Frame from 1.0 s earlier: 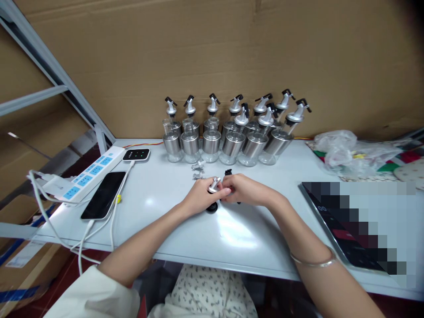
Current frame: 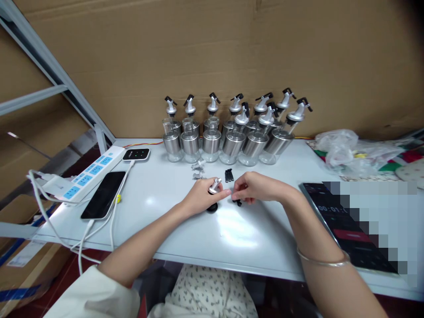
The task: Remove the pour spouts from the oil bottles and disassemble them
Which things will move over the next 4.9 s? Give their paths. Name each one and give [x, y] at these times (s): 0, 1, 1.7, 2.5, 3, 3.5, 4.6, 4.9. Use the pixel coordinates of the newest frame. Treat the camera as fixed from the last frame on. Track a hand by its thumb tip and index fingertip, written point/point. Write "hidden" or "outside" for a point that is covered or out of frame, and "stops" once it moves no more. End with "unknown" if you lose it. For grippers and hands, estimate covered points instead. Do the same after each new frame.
silver pour spout body: [215, 185] [212, 186] [208, 180] [219, 176] [215, 172] [221, 174] [222, 174] [223, 178]
black round spout stopper: hidden hidden hidden [222, 179] [219, 171] [227, 173] [228, 173] [230, 178]
left hand: [231, 192]/[220, 195] [221, 191]/[214, 179] [202, 184]/[211, 172] [222, 186]/[219, 174] [213, 176]/[210, 177] [222, 182]/[215, 174] [215, 170]/[210, 188] [216, 167]/[211, 188]
right hand: [229, 197]/[238, 199] [214, 181]/[222, 190] [213, 176]/[222, 188] [218, 168]/[227, 183] [220, 165]/[226, 177] [224, 160]/[238, 180] [225, 157]/[237, 182] [229, 169]/[238, 185]

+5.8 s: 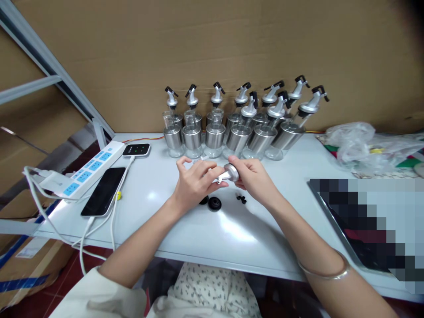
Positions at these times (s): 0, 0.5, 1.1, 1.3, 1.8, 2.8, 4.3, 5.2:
silver pour spout body: [228, 174] [220, 167] [211, 168] [210, 167] [210, 164] [215, 163] [210, 167] [213, 166]
black round spout stopper: [232, 169] [228, 168] [219, 169] [219, 167] [219, 164] [223, 163] [218, 167] [220, 166]
left hand: [229, 183]/[222, 172] [216, 169]/[210, 163] [205, 163]/[200, 167] [202, 161]/[200, 167] [203, 159]/[204, 166] [209, 164]/[213, 160] [204, 161]/[210, 154] [220, 174]/[217, 159]
right hand: [226, 156]/[240, 179] [226, 156]/[225, 182] [217, 173]/[215, 170] [217, 173]/[216, 167] [221, 169]/[217, 164] [221, 165]/[222, 160] [218, 174]/[218, 168] [220, 167]/[223, 163]

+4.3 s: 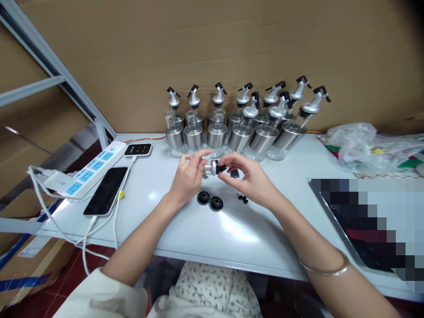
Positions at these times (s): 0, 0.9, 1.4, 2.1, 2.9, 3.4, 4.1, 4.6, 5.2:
silver pour spout body: [212, 167] [215, 166] [214, 164] [215, 166] [212, 165] [203, 161] [201, 163] [202, 162] hidden
black round spout stopper: [220, 167] [222, 166] [221, 164] [222, 165] [221, 164] [226, 162] [222, 170] [216, 190] [213, 194]
left hand: [206, 161]/[212, 154] [222, 174]/[219, 159] [220, 171]/[218, 160] [221, 173]/[219, 160] [219, 169]/[216, 161] [207, 161]/[207, 153] [201, 170]/[204, 159] [212, 177]/[214, 161] [210, 174]/[212, 159]
right hand: [221, 173]/[220, 167] [222, 167]/[225, 163] [221, 170]/[222, 166] [224, 163]/[225, 164] [224, 170]/[225, 167] [226, 166]/[227, 160] [229, 173]/[223, 168] [223, 187]/[214, 188] [216, 183]/[203, 172]

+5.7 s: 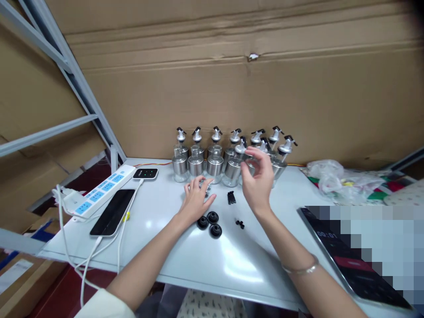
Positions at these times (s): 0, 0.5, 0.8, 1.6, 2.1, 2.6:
glass oil bottle with steel sleeve: [233, 170] [233, 170] [241, 161] [232, 198] [224, 196] [219, 199]
silver pour spout with black stopper: [240, 148] [241, 146] [254, 133] [246, 149] [242, 149] [239, 170]
black spout lever: [244, 140] [244, 142] [263, 123] hidden hidden hidden
left hand: [212, 195]/[212, 180] [214, 194]/[216, 180] [219, 197]/[213, 174] [217, 223]/[241, 214] [209, 219]/[236, 210] [214, 219]/[229, 206]
right hand: [242, 163]/[241, 154] [239, 141]/[235, 145] [253, 124]/[246, 134] [250, 117]/[243, 147] [259, 117]/[249, 145] [228, 177]/[232, 176]

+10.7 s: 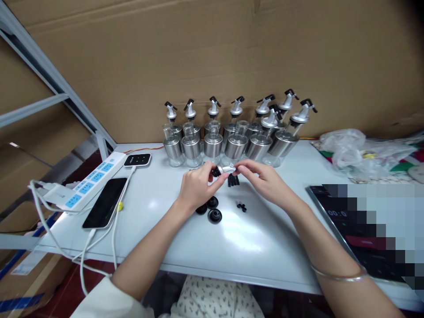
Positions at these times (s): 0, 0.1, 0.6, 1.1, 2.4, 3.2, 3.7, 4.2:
silver pour spout with black stopper: [223, 170] [223, 169] [228, 170] [232, 177] [225, 174] stops
small black spout cap: hidden hidden [240, 165] [241, 175] [237, 200] [240, 205] stops
left hand: [227, 174]/[216, 172] [227, 173]/[216, 173] [232, 179]/[223, 169] [227, 181]/[231, 174] [215, 174]/[223, 171] stops
right hand: [239, 169]/[233, 172] [236, 168]/[233, 174] [242, 163]/[240, 175] [237, 165]/[256, 187] [239, 200]/[236, 202] [237, 205]/[241, 207] [238, 209]/[245, 209] [236, 207]/[243, 205]

